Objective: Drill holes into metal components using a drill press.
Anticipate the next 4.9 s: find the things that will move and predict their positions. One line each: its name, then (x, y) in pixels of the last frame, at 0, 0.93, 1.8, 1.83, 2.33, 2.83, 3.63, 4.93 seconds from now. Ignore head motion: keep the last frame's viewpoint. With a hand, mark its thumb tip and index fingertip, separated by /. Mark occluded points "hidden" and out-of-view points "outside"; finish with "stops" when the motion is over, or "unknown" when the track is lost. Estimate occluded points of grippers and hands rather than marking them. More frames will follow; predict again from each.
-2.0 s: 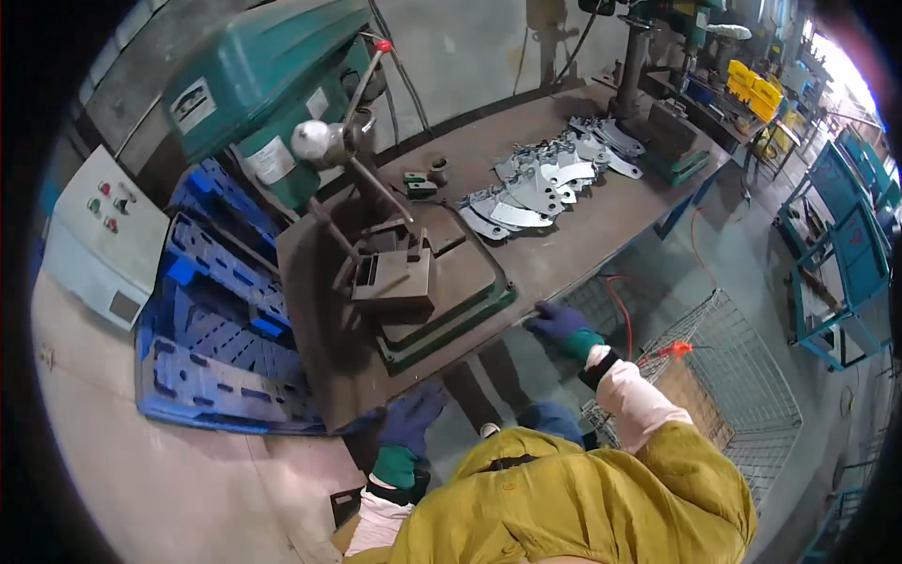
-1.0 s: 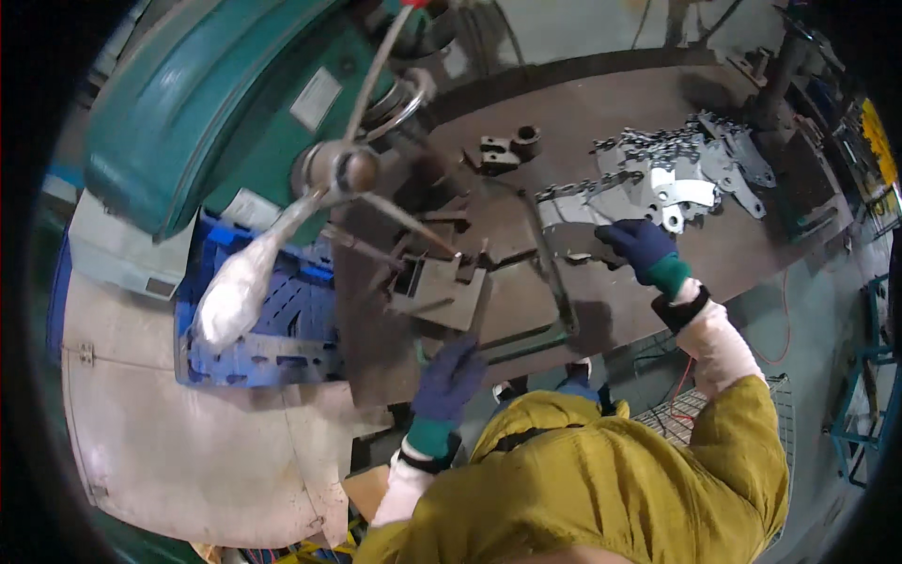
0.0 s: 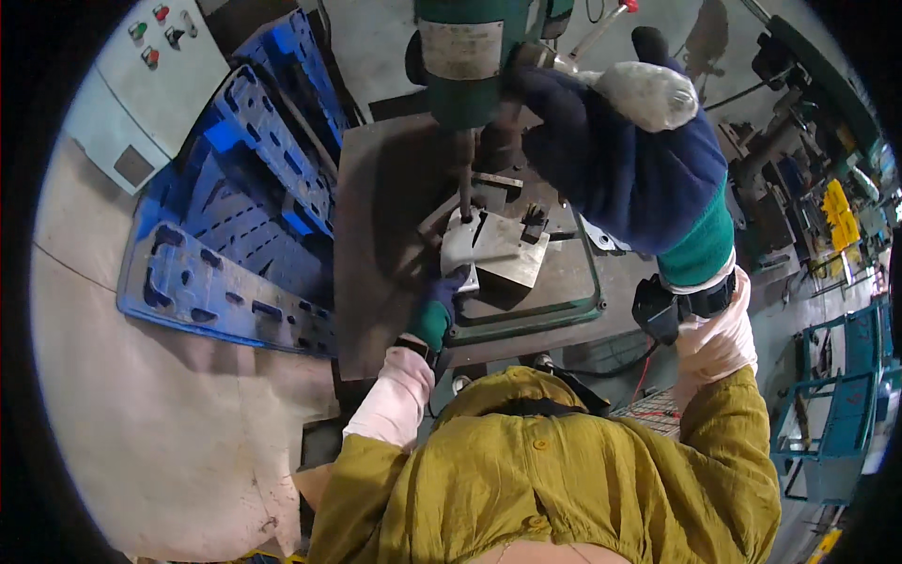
left hand: (464, 265)/(464, 266) (471, 261)/(469, 270) (466, 257)/(465, 273) (466, 256)/(464, 271) (470, 263)/(468, 279) (466, 256)/(459, 258) (475, 266)/(482, 282) (495, 269)/(503, 273)
right hand: (653, 56)/(542, 69) (555, 199)/(514, 189) (542, 178)/(546, 158) (542, 175)/(547, 156) (550, 163)/(556, 143) (547, 158)/(555, 148) (564, 213)/(583, 188) (346, 134)/(353, 112)

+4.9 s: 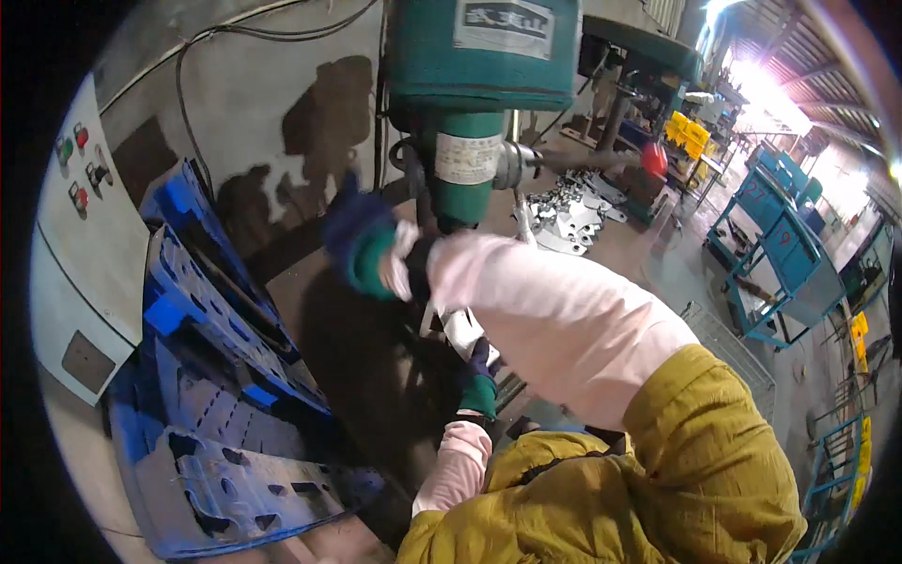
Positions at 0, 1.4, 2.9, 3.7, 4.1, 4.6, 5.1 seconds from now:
curved metal plate: (464, 333) (463, 311) (462, 328) (464, 338) stops
left hand: (486, 339)/(491, 340) (453, 335)/(448, 346) (458, 353)/(454, 354) (349, 258)/(342, 233) (404, 146)/(399, 132) (421, 151)/(421, 138) (413, 131)/(408, 116)
right hand: (353, 266)/(351, 243) (564, 249)/(564, 246) (560, 278)/(562, 281) (691, 167)/(659, 123) (618, 127)/(605, 87) (588, 135)/(598, 91) (585, 137)/(594, 86)

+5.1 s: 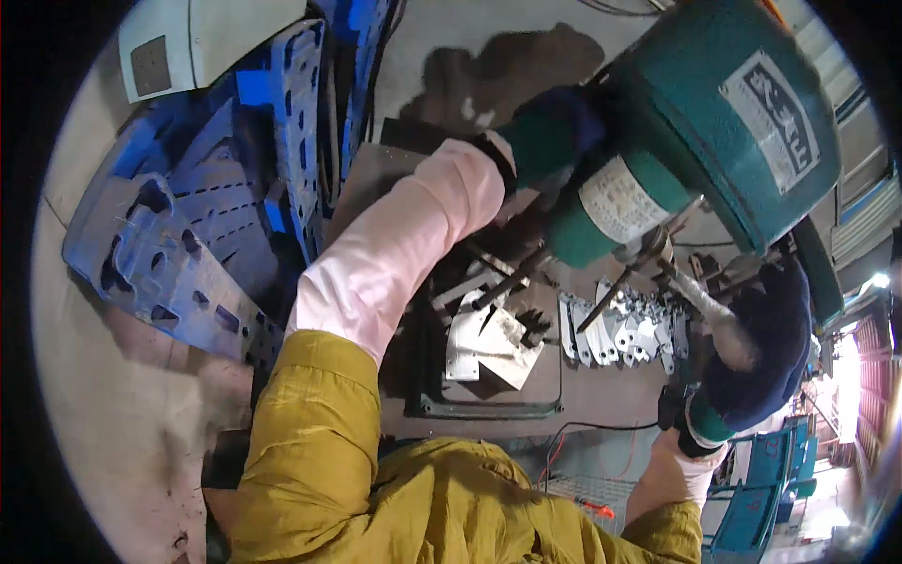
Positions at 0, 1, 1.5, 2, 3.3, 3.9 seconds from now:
three-spoke drill press feed handle: (660, 259) (653, 243) (645, 234) (624, 225) (617, 216) (602, 211)
left hand: (594, 138)/(601, 122) (453, 356)/(449, 347) (457, 335)/(453, 342) (461, 339)/(448, 347) (461, 351)/(447, 350) (462, 342)/(450, 350)
right hand: (732, 295)/(782, 262) (759, 289)/(705, 296) (708, 313)/(677, 300) (579, 354)/(571, 340) (575, 286)/(593, 273) (597, 240)/(608, 232)

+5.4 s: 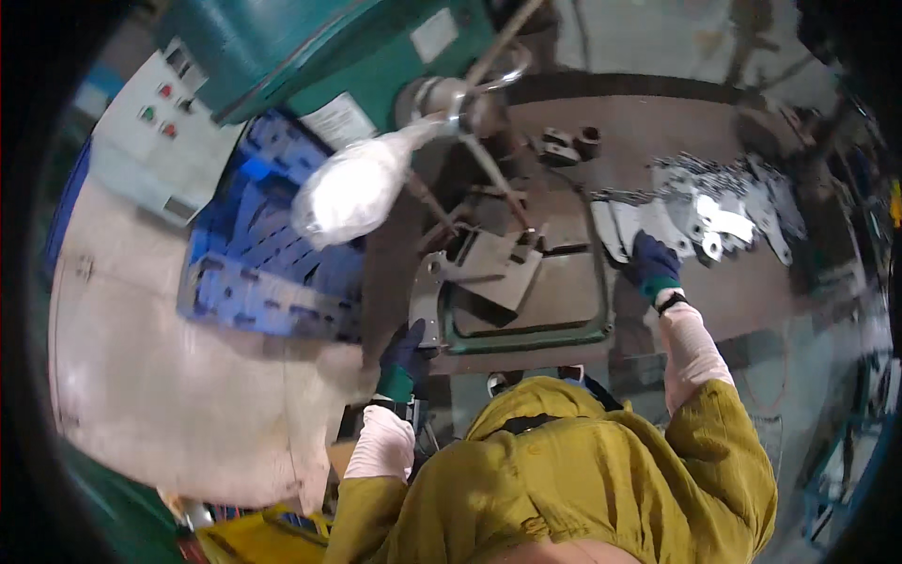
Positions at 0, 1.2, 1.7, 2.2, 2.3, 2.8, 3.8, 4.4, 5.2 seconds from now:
three-spoke drill press feed handle: (451, 110) (451, 110) (422, 112) (427, 111) (434, 116) (510, 93) (523, 85) (535, 86) (537, 82)
curved metal plate: (653, 224) (463, 337) (457, 269) (458, 263) (457, 263) (469, 260) (465, 262) (460, 264) (456, 265)
left hand: (415, 324)/(421, 320) (445, 362)/(473, 338) (462, 289)/(467, 288) (465, 277)/(469, 277) (464, 280)/(467, 277) (475, 281)/(481, 284) (473, 287)/(470, 290) (466, 287)/(469, 282) (467, 282)/(468, 282)
right hand: (629, 262)/(641, 239) (517, 301)/(501, 281) (425, 79)/(348, 153) (430, 134)/(382, 164) (432, 214)/(402, 207) (487, 226)/(484, 209) (512, 184)/(518, 167) (522, 173)/(521, 156) (533, 140)/(549, 133)

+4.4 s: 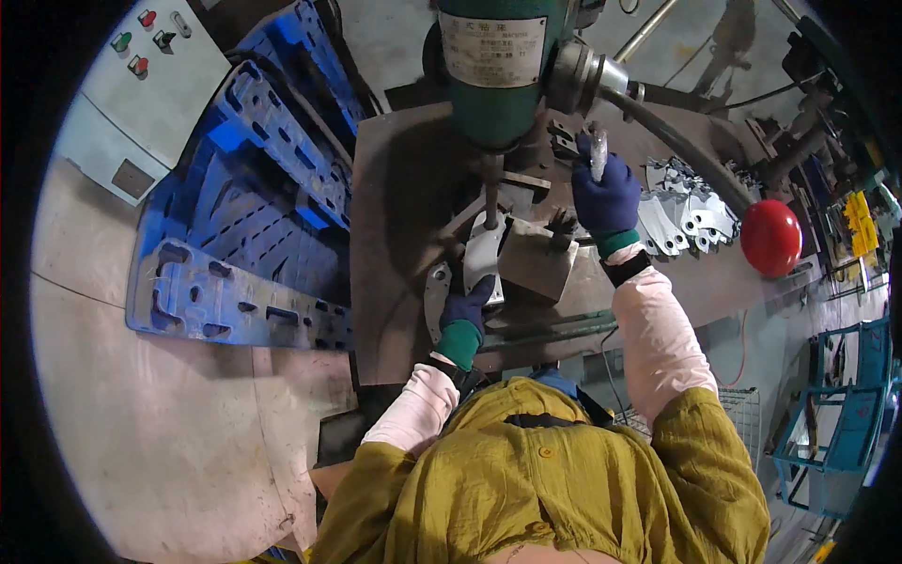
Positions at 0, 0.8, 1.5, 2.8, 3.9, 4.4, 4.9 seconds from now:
three-spoke drill press feed handle: (599, 82) (587, 78) (619, 75) (620, 94) (620, 94) (620, 94) (613, 79)
curved metal plate: (482, 254) (479, 255) (482, 253) (421, 305) (434, 295) stops
curved metal plate: hidden hidden hidden (650, 218) (649, 239) (523, 310) (469, 256)
left hand: (486, 279)/(481, 274) (486, 274)/(481, 274) (479, 269)/(479, 274) (415, 321)/(398, 318) (521, 306)/(511, 284) (510, 351)/(507, 325) (474, 273)/(474, 281)
right hand: (579, 162)/(582, 145) (582, 131)/(597, 127) (672, 59)/(591, 61) (644, 248)/(661, 232) (695, 242)/(682, 232) (575, 259)/(555, 246) (707, 67)/(588, 81)

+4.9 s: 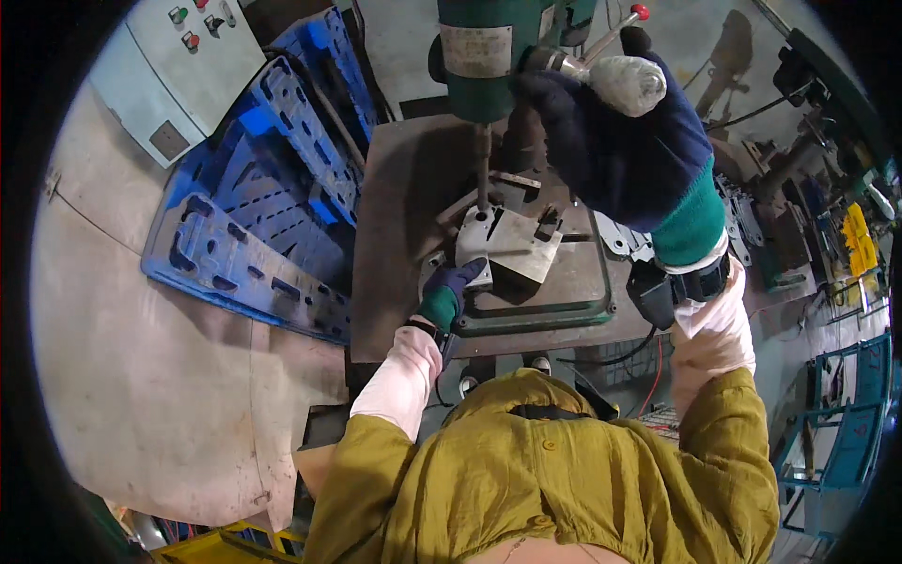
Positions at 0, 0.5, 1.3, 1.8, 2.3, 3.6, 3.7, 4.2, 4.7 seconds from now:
three-spoke drill press feed handle: (575, 70) (587, 70) (581, 89) (579, 88) (587, 91) (578, 96) (569, 91) (577, 89) (597, 77)
right hand: (641, 54)/(551, 68) (637, 51)/(568, 59) (550, 187)/(541, 186) (557, 175)/(560, 166) (565, 165)/(573, 155) (587, 122)/(595, 94) (575, 130)/(583, 116) (548, 201)/(532, 198) (636, 74)/(578, 86)

